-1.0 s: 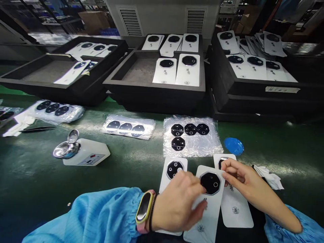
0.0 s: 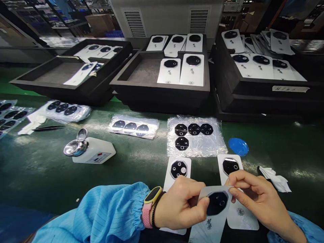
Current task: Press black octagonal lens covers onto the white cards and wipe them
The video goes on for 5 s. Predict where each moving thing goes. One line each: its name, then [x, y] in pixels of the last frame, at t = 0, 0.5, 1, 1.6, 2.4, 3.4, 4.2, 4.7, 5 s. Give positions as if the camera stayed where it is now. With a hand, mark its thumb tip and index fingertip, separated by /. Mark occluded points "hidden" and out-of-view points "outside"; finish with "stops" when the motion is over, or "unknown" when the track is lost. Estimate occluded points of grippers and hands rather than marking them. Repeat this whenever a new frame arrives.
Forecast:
black octagonal lens cover: [216, 203] [216, 201] [217, 195] [216, 193] [206, 169] hidden hidden [206, 173] [206, 173]
white printed card: [209, 224] [215, 230] [218, 227] [215, 225] [208, 192] [215, 193] stops
left hand: [210, 199]/[196, 209] [215, 186]/[216, 205] [213, 181]/[205, 199] [211, 178]/[213, 195] [200, 211]/[202, 209] outside/[224, 234] [209, 242]/[214, 235] [198, 221]/[203, 212] [198, 223]/[204, 213]
right hand: [225, 184]/[228, 193] [225, 181]/[225, 186] [228, 198]/[224, 205] [221, 204]/[212, 199] [213, 176]/[216, 174] [181, 148]/[178, 140] [182, 148]/[180, 134] [186, 151]/[179, 134] [185, 150]/[179, 132]

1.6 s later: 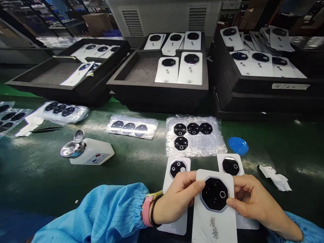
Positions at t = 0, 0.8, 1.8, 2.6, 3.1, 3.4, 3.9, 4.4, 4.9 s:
black octagonal lens cover: [215, 194] [206, 168] hidden hidden [205, 173] stops
black octagonal lens cover: [181, 144] [181, 144] [181, 144] [181, 143] [183, 144] [184, 144] [185, 145] [186, 157] [179, 163]
white printed card: [214, 226] [208, 192] [215, 192] stops
left hand: [210, 178]/[212, 195] [199, 211]/[202, 209] outside/[224, 233] [209, 242]/[214, 235] [197, 222]/[203, 212] [198, 223]/[203, 214] [190, 204]/[198, 203] [177, 156]/[173, 161] [171, 164]/[166, 171]
right hand: [220, 204]/[212, 199] [213, 176]/[216, 174] [180, 148]/[177, 139] [181, 148]/[179, 133] [185, 151]/[178, 133] [184, 150]/[178, 132] [186, 150]/[178, 132] [193, 162]/[174, 138] [186, 157]/[179, 143]

